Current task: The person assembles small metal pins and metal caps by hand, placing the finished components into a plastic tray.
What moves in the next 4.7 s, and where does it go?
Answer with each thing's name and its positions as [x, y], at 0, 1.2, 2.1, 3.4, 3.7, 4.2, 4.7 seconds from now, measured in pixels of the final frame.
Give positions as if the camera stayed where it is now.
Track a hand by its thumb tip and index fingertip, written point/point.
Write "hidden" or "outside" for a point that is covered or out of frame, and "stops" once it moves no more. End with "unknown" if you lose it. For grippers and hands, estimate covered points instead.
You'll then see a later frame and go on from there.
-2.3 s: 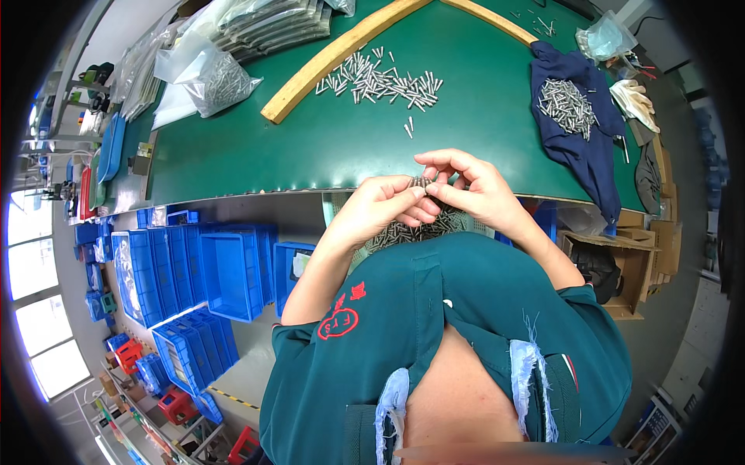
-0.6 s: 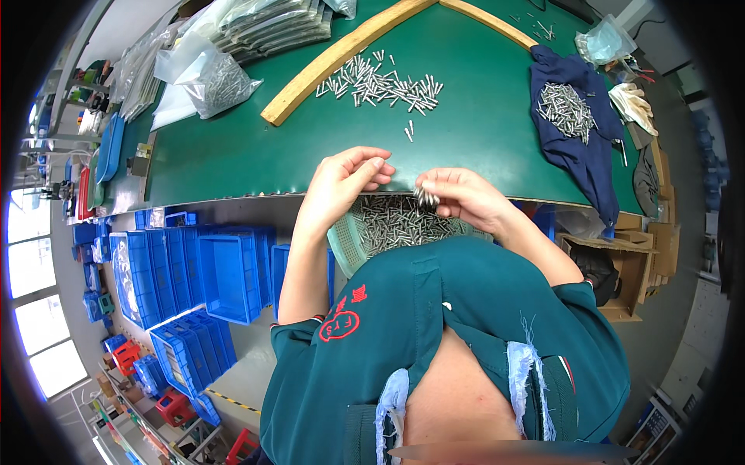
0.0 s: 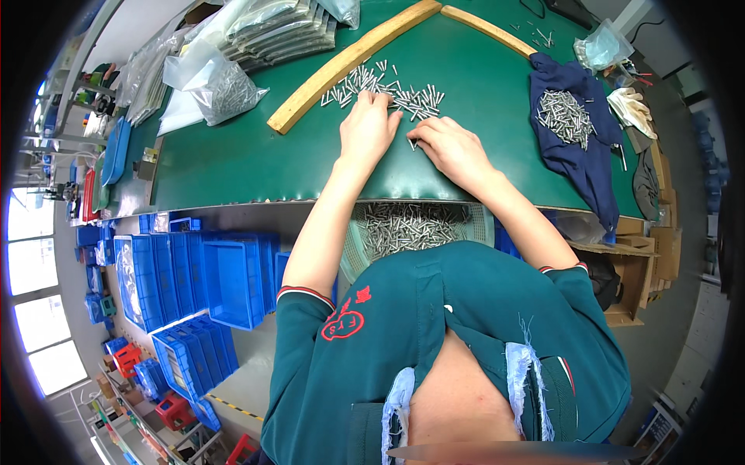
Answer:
bunch of metal pins: hidden [392, 151] [407, 158] [415, 193] [415, 192] [415, 192] [431, 181]
left hand: [396, 112]/[389, 103] [382, 159]/[377, 152] [394, 171]/[395, 165] [418, 198]/[426, 203] [420, 199]/[427, 204] [422, 197]/[427, 203] [413, 196]/[418, 191]
right hand: [423, 144]/[414, 135] [402, 161]/[404, 149] [403, 166]/[404, 153] [432, 197]/[418, 183] [433, 198]/[416, 185] [431, 198]/[414, 182] [436, 165]/[429, 176]

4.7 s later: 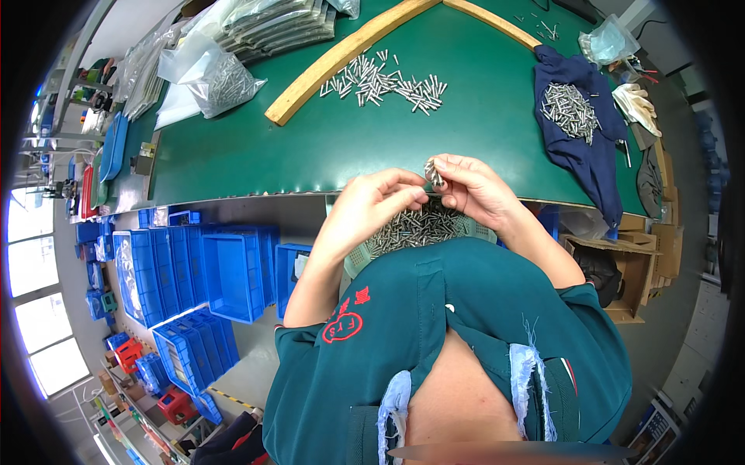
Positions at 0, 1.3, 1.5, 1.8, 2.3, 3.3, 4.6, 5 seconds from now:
bunch of metal pins: hidden [422, 143] [416, 147] [418, 149] [418, 154] [428, 198] [407, 172] [416, 171]
left hand: [415, 189]/[420, 184] [415, 146]/[416, 139] [408, 153]/[404, 146] [403, 156]/[399, 149] [404, 158]/[402, 152] [432, 198]/[444, 200] [412, 173]/[422, 174] [420, 174]/[429, 173]
right hand: [438, 157]/[431, 169] [436, 150]/[431, 139] [426, 154]/[423, 142] [420, 158]/[417, 141] [415, 160]/[416, 143] [441, 200]/[433, 190] [564, 107]/[566, 97] [457, 164]/[447, 133]

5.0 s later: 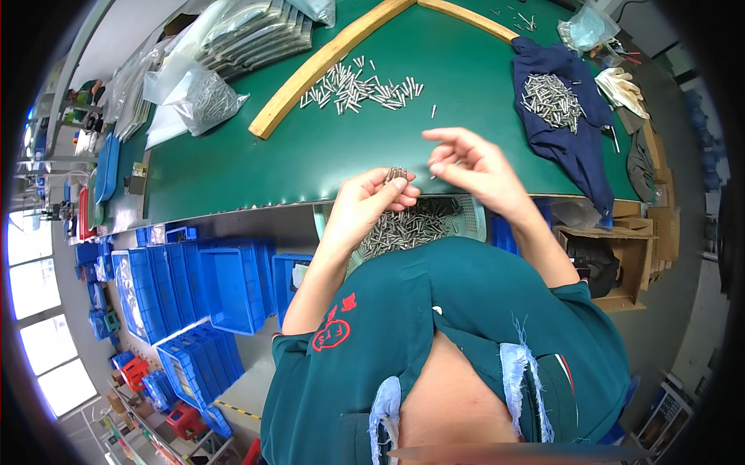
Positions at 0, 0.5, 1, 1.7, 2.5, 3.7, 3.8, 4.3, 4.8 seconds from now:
bunch of metal pins: [397, 176] [397, 178] [395, 180] [398, 181] [390, 178] [410, 185] [411, 205] hidden hidden
left hand: [401, 178]/[411, 177] [402, 183]/[409, 182] [400, 184]/[407, 186] [402, 189]/[404, 188] [395, 183]/[405, 182] [393, 194]/[392, 193] [377, 183]/[378, 184] [358, 188]/[360, 184] [383, 136]/[381, 126]
right hand: [437, 165]/[425, 135] [412, 179]/[401, 143] [412, 178]/[401, 145] [412, 178]/[402, 147] [404, 173]/[397, 167] [414, 166]/[409, 181] [407, 195]/[402, 199] [534, 87]/[529, 81] [465, 110]/[458, 98]

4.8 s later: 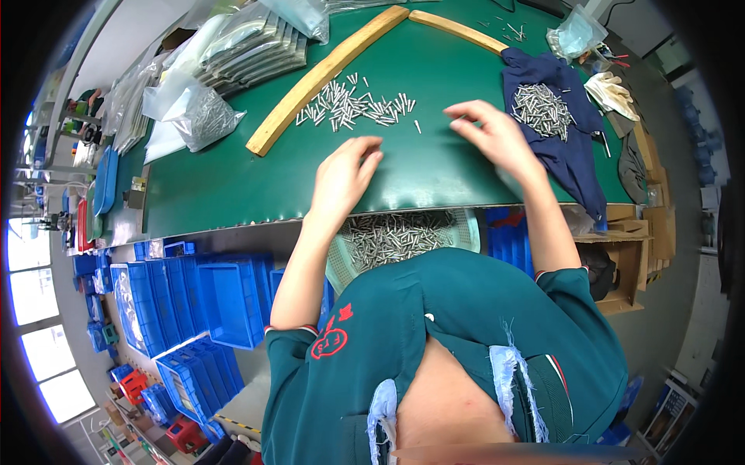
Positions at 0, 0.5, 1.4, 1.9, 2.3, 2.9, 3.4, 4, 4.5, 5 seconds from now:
bunch of metal pins: hidden [393, 137] [391, 169] [402, 168] [411, 167] [403, 187] [402, 188] [419, 218] [407, 211] [405, 213]
left hand: [377, 152]/[376, 142] [383, 140]/[387, 130] [375, 162]/[373, 154] [389, 148]/[383, 142] [399, 175]/[394, 166] [404, 214]/[407, 206] [417, 232]/[426, 231] [409, 212]/[425, 217] [415, 213]/[422, 214] [408, 217]/[412, 222]
right hand: [458, 124]/[451, 113] [427, 143]/[421, 135] [391, 175]/[397, 164] [412, 169]/[415, 160] [412, 177]/[413, 158] [409, 192]/[404, 177] [409, 192]/[399, 181] [419, 226]/[415, 210] [423, 207]/[411, 197] [418, 204]/[413, 202]

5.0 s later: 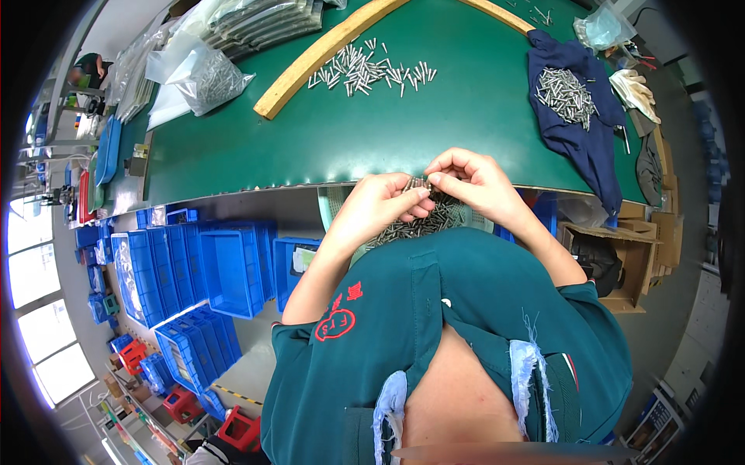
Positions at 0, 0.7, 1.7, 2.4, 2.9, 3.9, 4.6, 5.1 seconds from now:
bunch of metal pins: hidden hidden hidden hidden hidden [426, 96] [418, 131] [423, 138]
left hand: [423, 189]/[425, 195] [424, 189]/[425, 197] [423, 184]/[424, 190] [418, 194]/[419, 193] [380, 163]/[385, 160] [419, 102]/[421, 90] [409, 139]/[407, 129] [410, 144]/[414, 127]
right hand: [434, 177]/[428, 174] [431, 183]/[421, 173] [503, 118]/[496, 112] [419, 165]/[415, 170] [420, 178]/[413, 185] [446, 100]/[437, 91] [431, 138]/[435, 129] [435, 147]/[435, 137]

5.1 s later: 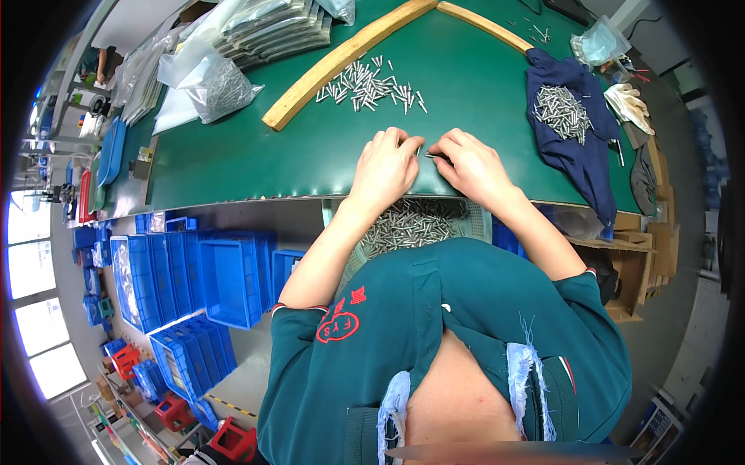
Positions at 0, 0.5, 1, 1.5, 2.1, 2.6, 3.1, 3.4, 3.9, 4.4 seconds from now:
bunch of metal pins: [426, 153] [424, 155] [415, 162] [410, 168] [419, 184] [427, 197] [420, 185] [420, 183] [411, 183] [414, 182]
left hand: [413, 159]/[418, 142] [410, 163]/[405, 154] [405, 173]/[400, 156] [399, 182]/[396, 169] [419, 198]/[437, 202] [426, 201]/[439, 203] [418, 190]/[432, 198] [421, 188]/[432, 196] [414, 185]/[423, 190] [416, 187]/[421, 194]
right hand: [437, 162]/[438, 153] [431, 166]/[440, 155] [427, 169]/[424, 150] [413, 173]/[412, 160] [430, 209]/[424, 193] [438, 202]/[425, 184] [430, 191]/[416, 168] [432, 186]/[418, 162] [554, 109]/[563, 89] [431, 188]/[418, 169]

